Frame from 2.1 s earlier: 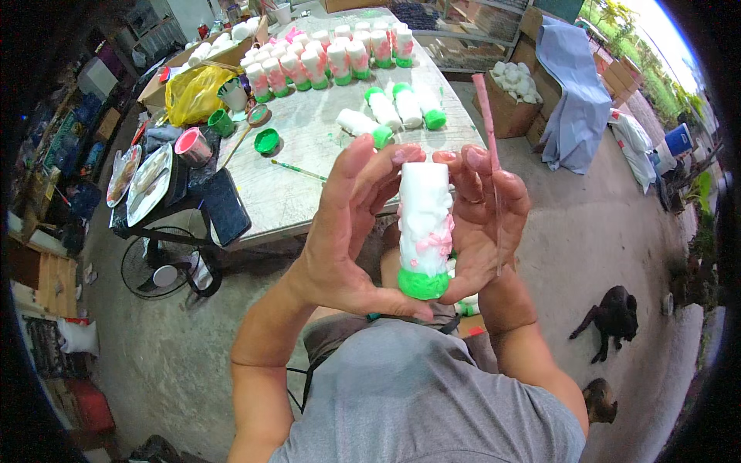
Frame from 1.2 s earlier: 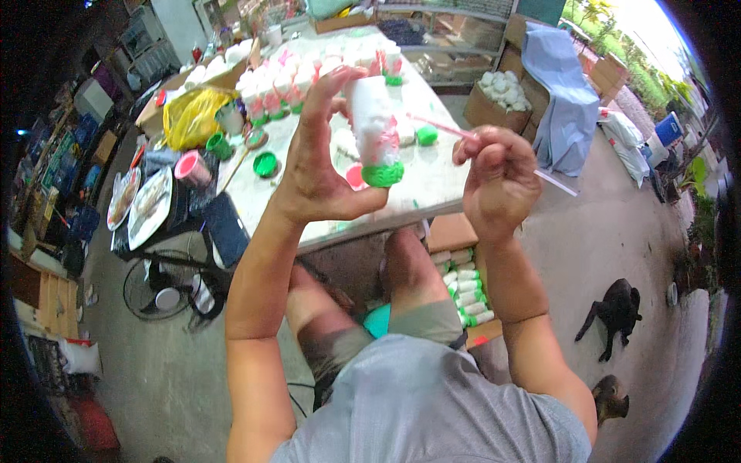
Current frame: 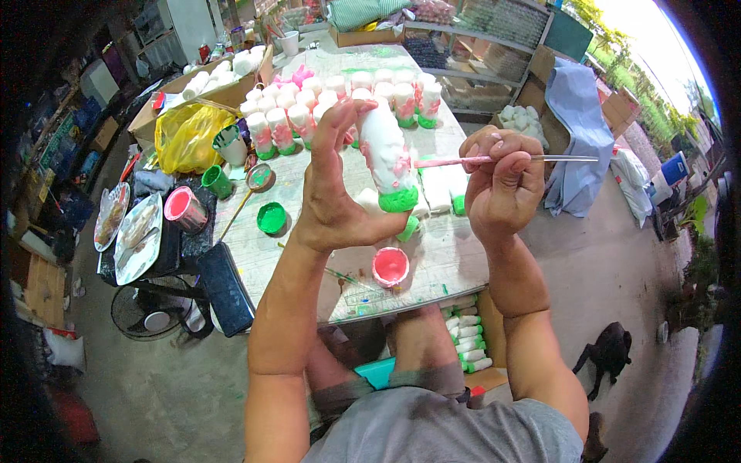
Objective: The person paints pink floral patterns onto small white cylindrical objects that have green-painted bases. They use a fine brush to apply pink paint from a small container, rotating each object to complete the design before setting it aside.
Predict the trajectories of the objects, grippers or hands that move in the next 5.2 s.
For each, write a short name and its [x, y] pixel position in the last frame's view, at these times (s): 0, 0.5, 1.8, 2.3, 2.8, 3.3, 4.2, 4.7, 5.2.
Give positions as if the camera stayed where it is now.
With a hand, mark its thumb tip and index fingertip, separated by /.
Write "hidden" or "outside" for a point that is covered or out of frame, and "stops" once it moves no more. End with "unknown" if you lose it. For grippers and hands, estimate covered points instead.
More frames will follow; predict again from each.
white cylinder with green base and pink flowers: [387, 156] [397, 166] [397, 166] [387, 156] [387, 153] [389, 160] [407, 173] [419, 193] [422, 194]
fine pink paintbrush with clear handle: [504, 160] [499, 170] [500, 159] [518, 174] [436, 230] [450, 221] [525, 182] [505, 189] [491, 250]
left hand: [398, 200]/[351, 98] [404, 204]/[369, 106] [407, 205]/[371, 109] [401, 193]/[353, 100] [404, 193]/[361, 102] [409, 192]/[377, 102] [411, 218]/[381, 115] [420, 234]/[395, 127] [420, 233]/[403, 134]
right hand: [521, 163]/[497, 147] [495, 173]/[479, 161] [501, 157]/[490, 149] [502, 177]/[498, 169] [404, 247]/[420, 238] [429, 223]/[439, 226] [549, 183]/[535, 174] [512, 188]/[501, 179] [467, 244]/[485, 238]

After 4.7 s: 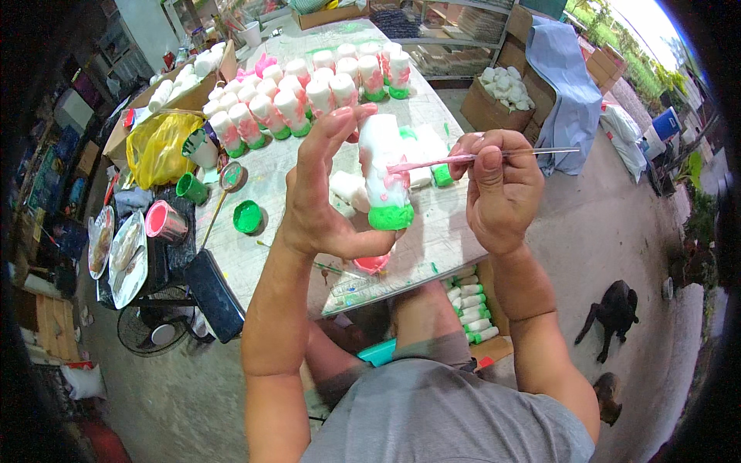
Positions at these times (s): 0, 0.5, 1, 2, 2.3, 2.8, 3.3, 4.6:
white cylinder with green base and pink flowers: [384, 171] [388, 172] [396, 172] [398, 170] [397, 169] [405, 174] stops
fine pink paintbrush with clear handle: [483, 156] [472, 227] [503, 175] [505, 195] [504, 190] [506, 180] [508, 191] [513, 185]
left hand: [395, 214]/[344, 103] [395, 213]/[353, 110] [400, 210]/[366, 116] [402, 210]/[367, 115] [405, 210]/[367, 111] [408, 214]/[387, 119] [409, 214]/[383, 117] [409, 209]/[373, 113]
right hand: [490, 155]/[478, 145] [445, 222]/[463, 215] [504, 176]/[498, 162] [486, 195]/[491, 179] [500, 194]/[499, 176] [500, 184]/[497, 167] [494, 190]/[497, 176] [522, 190]/[513, 174]

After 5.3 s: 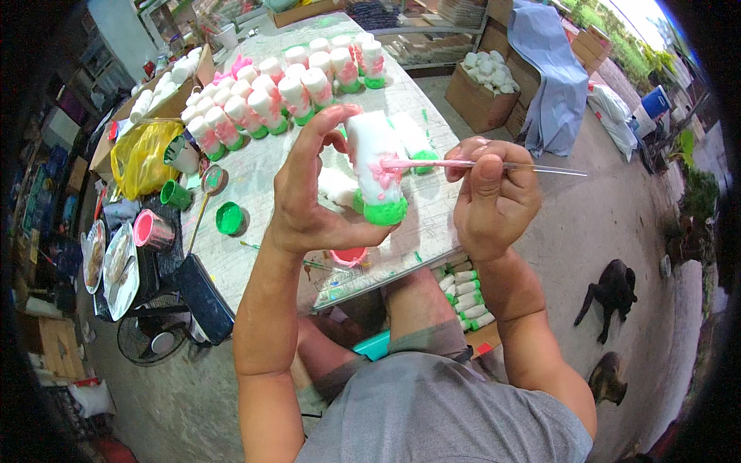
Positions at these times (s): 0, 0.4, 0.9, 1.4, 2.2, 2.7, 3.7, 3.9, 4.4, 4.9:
white cylinder with green base and pink flowers: [377, 167] [364, 161] [324, 131] [326, 132] [327, 136] [335, 140] [363, 156] [363, 156] [365, 157] [368, 161]
fine pink paintbrush with clear handle: [484, 164] [487, 170] [421, 217] [412, 217] [435, 203] [476, 184] [459, 202] [460, 206] [466, 202] [478, 149]
left hand: [387, 199]/[341, 108] [376, 198]/[333, 102] [354, 172]/[274, 77] [355, 171]/[276, 80] [358, 180]/[275, 82] [361, 192]/[271, 83] [385, 196]/[315, 92] [383, 197]/[313, 90] [386, 201]/[312, 90] [391, 207]/[314, 89]
right hand: [488, 167]/[477, 153] [490, 171]/[483, 158] [381, 236]/[393, 228] [383, 235]/[387, 225] [422, 203]/[420, 202] [489, 178]/[475, 174] [425, 191]/[458, 184] [425, 195]/[457, 188] [430, 199]/[460, 187] [472, 152]/[480, 136]

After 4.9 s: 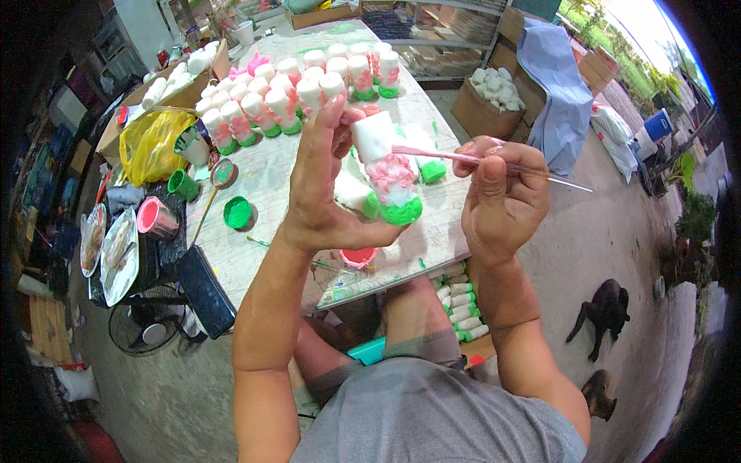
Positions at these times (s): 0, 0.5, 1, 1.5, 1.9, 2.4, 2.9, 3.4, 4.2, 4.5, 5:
white cylinder with green base and pink flowers: [387, 167] [390, 170] [390, 164] [391, 167] [397, 174] stops
fine pink paintbrush with clear handle: [491, 163] [494, 156] [502, 171] [502, 170] [506, 175] [483, 216] [508, 166] [503, 153] [498, 203] [505, 173] [495, 184]
left hand: [403, 213]/[343, 93] [405, 216]/[348, 97] [394, 202]/[367, 110] [390, 204]/[367, 115] [396, 215]/[380, 122] [394, 213]/[380, 123] [394, 215]/[391, 128] [390, 215]/[390, 129] [394, 212]/[391, 121] [396, 211]/[371, 108] [396, 211]/[374, 111]
right hand: [486, 165]/[494, 151] [492, 156]/[494, 145] [488, 168]/[500, 157] [486, 168]/[497, 160] [486, 177]/[501, 159] [452, 198]/[467, 194] [498, 163]/[500, 150] [489, 152]/[494, 142] [463, 196]/[486, 184] [478, 168]/[491, 158] [460, 177]/[477, 165]

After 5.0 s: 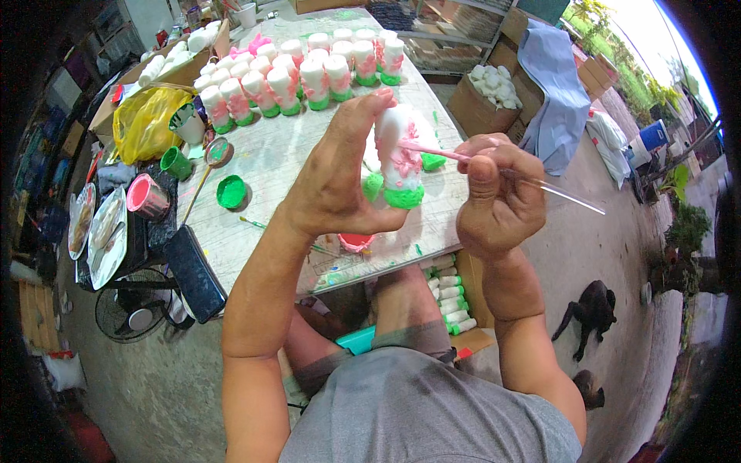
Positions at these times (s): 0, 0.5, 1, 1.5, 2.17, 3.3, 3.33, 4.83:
white cylinder with green base and pink flowers: [399, 157] [400, 158] [403, 159] [404, 157] [402, 153] [344, 42] [338, 38] [200, 144]
fine pink paintbrush with clear handle: [502, 170] [502, 181] [513, 167] [507, 143] [505, 162] outside outside hidden
left hand: [397, 194]/[387, 89] [399, 198]/[384, 94] [398, 197]/[392, 97] [396, 197]/[381, 95] [398, 198]/[371, 84] [283, 98]/[227, 61] [285, 98]/[237, 61] [390, 180]/[363, 158]
right hand: [469, 160]/[485, 150] [466, 168]/[489, 161] [481, 161]/[494, 145] [503, 139]/[501, 129] [492, 158]/[495, 147] [364, 9]/outside [363, 7]/outside [208, 129]/[212, 107]

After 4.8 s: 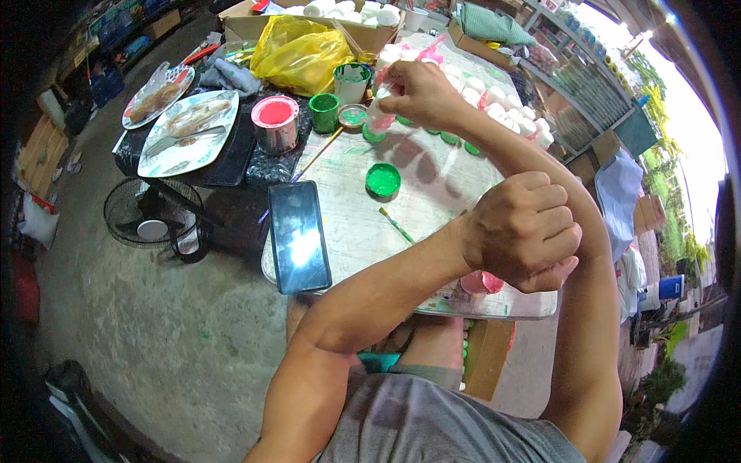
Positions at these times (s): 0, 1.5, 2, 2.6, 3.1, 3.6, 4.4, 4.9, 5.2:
white cylinder with green base and pink flowers: [380, 115] [400, 106] stops
fine pink paintbrush with clear handle: hidden [554, 210] [519, 223] [541, 201] [551, 208] [534, 288] [557, 289] [519, 256] [540, 259]
plain white cylinder with green base: [485, 229] [485, 229] [492, 213] [507, 187] [516, 183] [522, 161] [498, 199] [468, 253] [471, 262]
left hand: [567, 260]/[564, 238] [483, 206]/[477, 171] [475, 232]/[499, 171] [491, 228]/[527, 140] [502, 217]/[530, 142] [513, 201]/[531, 104] [485, 238]/[503, 133] [455, 300]/[464, 210] [455, 302]/[476, 221]
right hand: [384, 105]/[393, 88] [533, 201]/[535, 180] [496, 249]/[504, 217] [496, 222]/[528, 178] [516, 212]/[546, 170] [495, 307]/[519, 288] [542, 283]/[548, 265] [499, 241]/[501, 239] [531, 257]/[529, 254]

